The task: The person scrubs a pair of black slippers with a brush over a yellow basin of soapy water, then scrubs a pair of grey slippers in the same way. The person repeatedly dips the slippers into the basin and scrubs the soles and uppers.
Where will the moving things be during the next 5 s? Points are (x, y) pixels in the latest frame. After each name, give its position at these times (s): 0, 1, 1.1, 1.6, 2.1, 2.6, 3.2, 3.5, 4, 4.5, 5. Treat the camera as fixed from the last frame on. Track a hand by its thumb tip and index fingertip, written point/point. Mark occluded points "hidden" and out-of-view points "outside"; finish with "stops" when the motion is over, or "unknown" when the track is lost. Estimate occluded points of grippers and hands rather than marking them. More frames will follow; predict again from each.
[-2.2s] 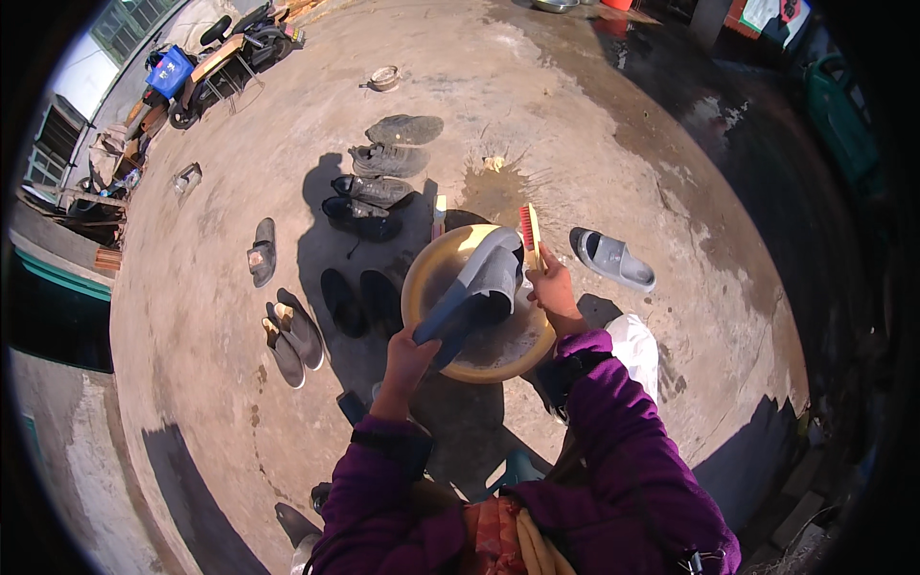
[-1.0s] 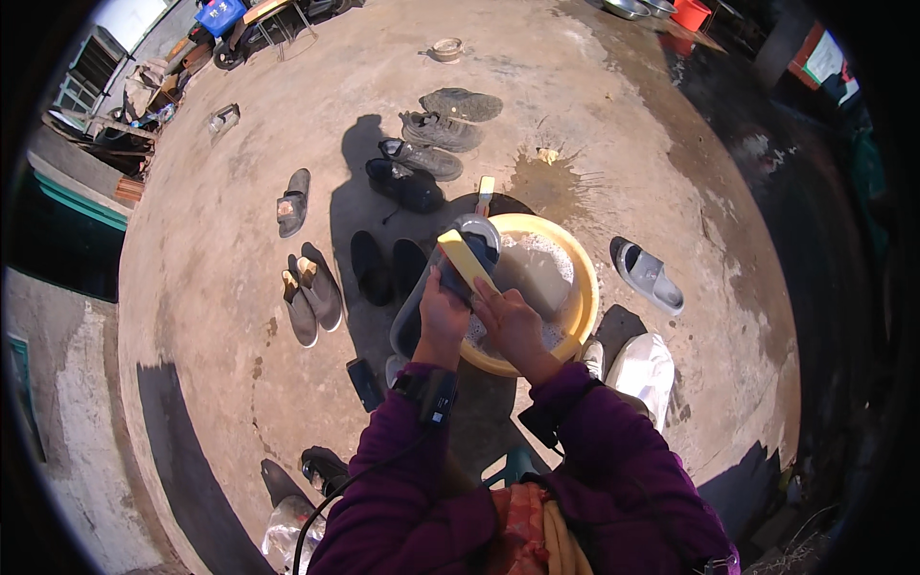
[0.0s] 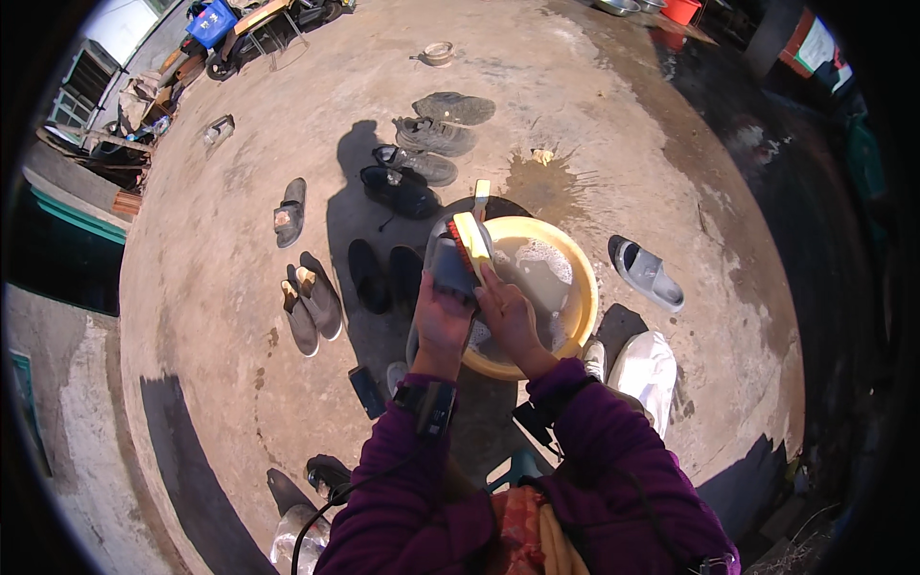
grey slide slipper: (447, 273) (438, 272) (419, 266) (430, 263) (443, 269) (412, 252) (497, 252) (528, 277) (488, 283) (482, 299) (495, 278)
yellow scrub brush with red bristles: (473, 247) (478, 263) (459, 289) (458, 289) (478, 267) (508, 274) (572, 241) (562, 223) (529, 243) (490, 281) (548, 236)
left hand: (427, 273)/(453, 257) (424, 271)/(445, 256) (414, 271)/(435, 257) (431, 275)/(452, 262) (426, 273)/(449, 259) (385, 262)/(404, 244) (468, 281)/(491, 277) (491, 309)/(465, 264) (472, 321)/(458, 293) stops
right hand: (478, 297)/(484, 270) (479, 307)/(486, 282) (471, 323)/(477, 293) (463, 330)/(469, 302) (482, 304)/(487, 282) (502, 300)/(497, 299) (543, 265)/(551, 255) (549, 273)/(559, 244) (525, 289)/(532, 250) (516, 314)/(507, 275) (549, 280)/(558, 244)

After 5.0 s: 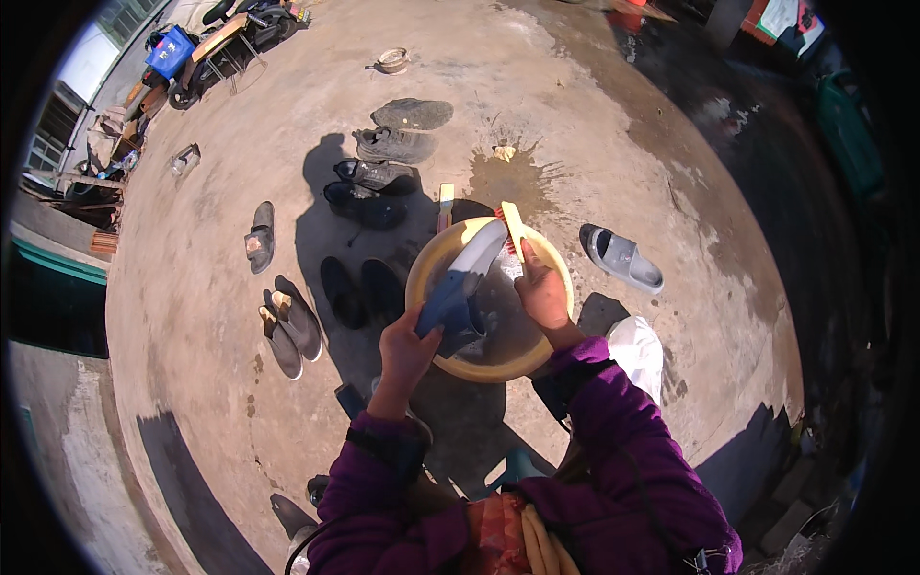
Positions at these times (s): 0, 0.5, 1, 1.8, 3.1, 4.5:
grey slide slipper: (461, 285) (450, 289) (486, 288) (452, 280) (400, 268) (476, 256)
yellow scrub brush with red bristles: (513, 234) (449, 285) (562, 213) (414, 307) (437, 303) (538, 238)
left hand: (444, 329)/(431, 304) (440, 325)/(429, 305) (467, 335)/(452, 302) (407, 299)/(438, 293) (427, 308)/(421, 296) (482, 323)/(471, 297)
right hand: (519, 279)/(524, 241) (489, 324)/(473, 282) (554, 230)/(544, 230) (445, 336)/(443, 292) (467, 342)/(454, 299) (527, 258)/(528, 251)

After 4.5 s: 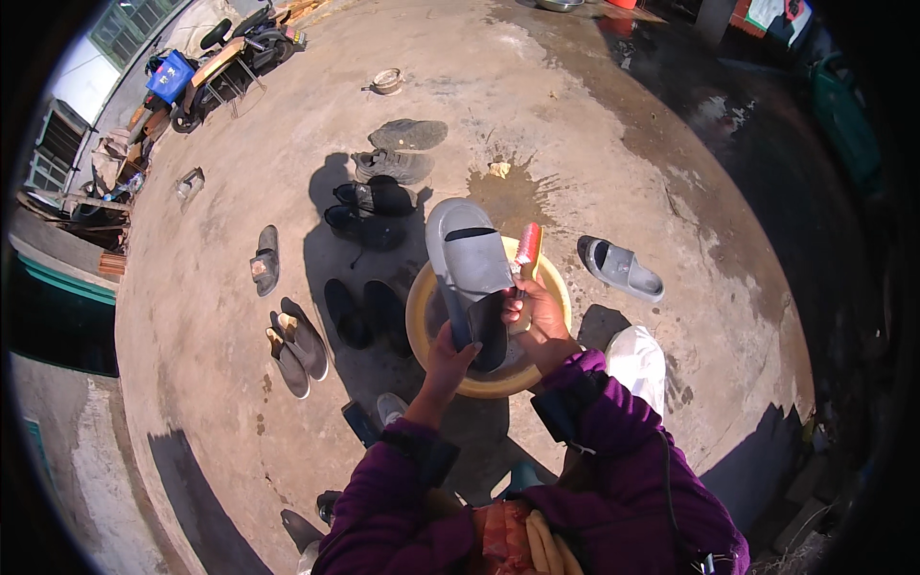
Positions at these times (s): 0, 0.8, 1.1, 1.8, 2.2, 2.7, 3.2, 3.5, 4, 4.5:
grey slide slipper: (470, 276) (434, 300) (446, 304) (404, 287) (406, 281) (414, 280) (421, 299) (408, 293) (378, 272) (386, 268)
yellow scrub brush with red bristles: (528, 256) (454, 273) (481, 269) (429, 320) (430, 328) (432, 328) (432, 327) (430, 337) (422, 348) (435, 322)
left hand: (477, 341)/(467, 316) (421, 330)/(416, 318) (428, 335)/(425, 324) (399, 311)/(396, 309) (393, 313)/(394, 309) (406, 316)/(406, 314) (406, 321)/(416, 319) (398, 315)/(403, 312) (385, 311)/(379, 308) (408, 313)/(404, 311)
right hand: (517, 277)/(520, 269) (477, 312)/(478, 272) (494, 308)/(492, 268) (461, 356)/(451, 313) (456, 367)/(442, 325) (453, 362)/(441, 324) (455, 361)/(441, 323) (454, 370)/(441, 330) (446, 372)/(435, 338) (452, 355)/(442, 317)

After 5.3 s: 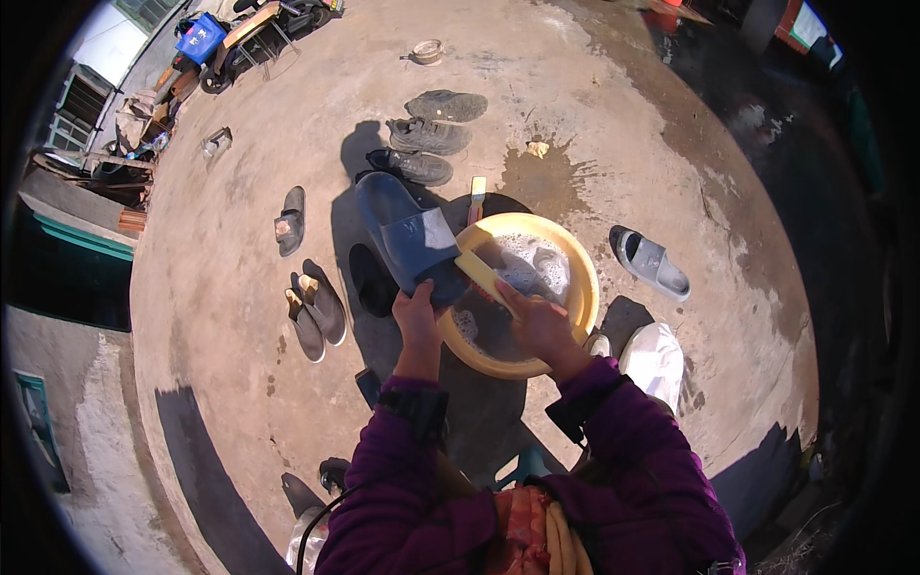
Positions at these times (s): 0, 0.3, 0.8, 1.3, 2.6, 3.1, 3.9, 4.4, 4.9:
grey slide slipper: (410, 240) (444, 241) (494, 257) (508, 294) (443, 276) (514, 291) (485, 300) (451, 292) (452, 289)
yellow scrub brush with red bristles: (486, 279) (484, 246) (563, 200) (497, 239) (485, 280) (538, 238) (502, 234) (465, 280) (464, 275)
left hand: (426, 278)/(421, 273) (446, 286)/(443, 279) (468, 301)/(473, 294) (486, 323)/(466, 268) (482, 314)/(475, 307) (512, 357)/(517, 346) (475, 303)/(469, 280) (448, 295)/(440, 284) (436, 296)/(429, 285)
right hand: (527, 315)/(509, 278) (525, 297)/(513, 254) (555, 257)/(570, 211) (527, 293)/(512, 240) (515, 323)/(502, 284) (530, 268)/(556, 245) (507, 284)/(512, 247) (487, 326)/(484, 282) (480, 324)/(484, 276)

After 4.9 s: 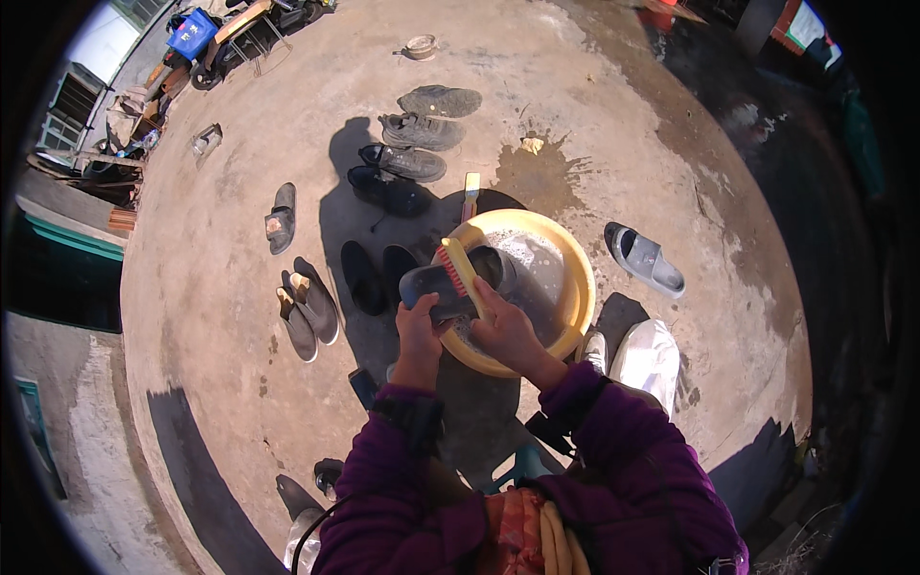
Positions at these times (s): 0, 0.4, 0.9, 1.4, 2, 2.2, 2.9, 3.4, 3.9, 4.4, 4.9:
grey slide slipper: (448, 287) (454, 256) (456, 278) (513, 283) (480, 258) (493, 260) (510, 292) (443, 244) (392, 271) (420, 327) (495, 374)
yellow scrub brush with red bristles: (461, 273) (487, 262) (461, 279) (517, 224) (505, 278) (516, 271) (508, 238) (475, 358) (515, 390) (531, 372) (524, 355)
left hand: (433, 295)/(425, 283) (452, 293)/(435, 278) (447, 301)/(452, 292) (499, 343)/(499, 319) (478, 331)/(470, 297) (488, 334)/(481, 300) (502, 353)/(501, 328) (438, 305)/(433, 284) (410, 358)/(400, 322) (432, 400)/(424, 371) (496, 423)/(496, 398)
right hand: (478, 323)/(482, 273) (491, 307)/(488, 277) (487, 324)/(479, 281) (519, 277)/(520, 246) (505, 302)/(503, 267) (510, 285)/(507, 250) (512, 286)/(508, 264) (504, 401)/(495, 356) (531, 423)/(521, 390) (531, 428)/(535, 378) (514, 382)/(511, 340)

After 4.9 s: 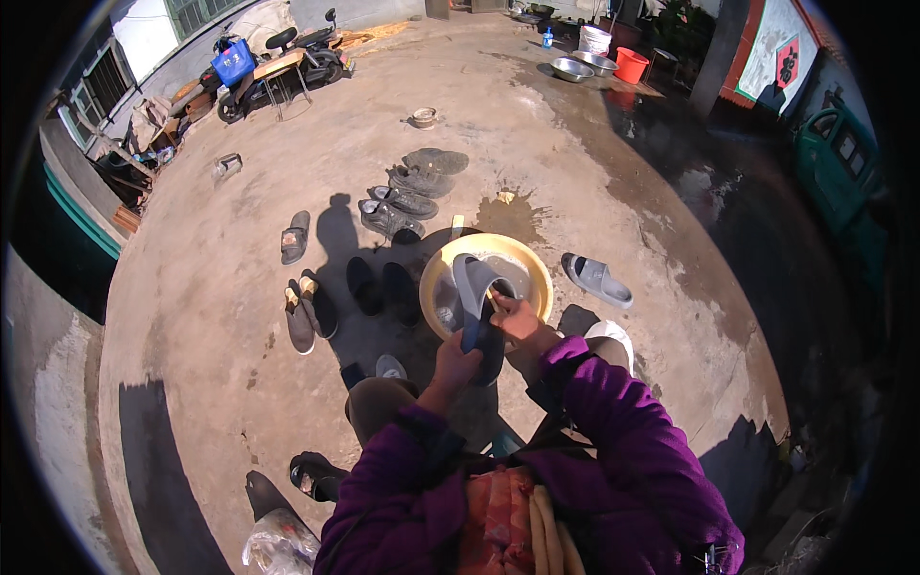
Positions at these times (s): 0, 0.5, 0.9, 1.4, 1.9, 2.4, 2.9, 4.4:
grey slide slipper: (477, 309) (487, 304) (440, 289) (502, 311) (500, 300) (447, 291) (394, 286) (405, 263)
yellow scrub brush with red bristles: (497, 296) (511, 300) (479, 346) (545, 241) (546, 236) (477, 244) (425, 274) (424, 235)
left hand: (478, 350)/(477, 333) (483, 355)/(484, 336) (441, 328)/(437, 318) (474, 349)/(475, 331) (463, 328)/(453, 308) (435, 285)/(455, 289) (393, 266)/(415, 256) (391, 267)/(410, 255)
right hand: (491, 316)/(488, 287) (504, 318)/(506, 295) (494, 385)/(487, 349) (542, 282)/(542, 254) (541, 276)/(542, 250) (465, 285)/(479, 259) (441, 310)/(441, 287) (433, 265)/(436, 246)

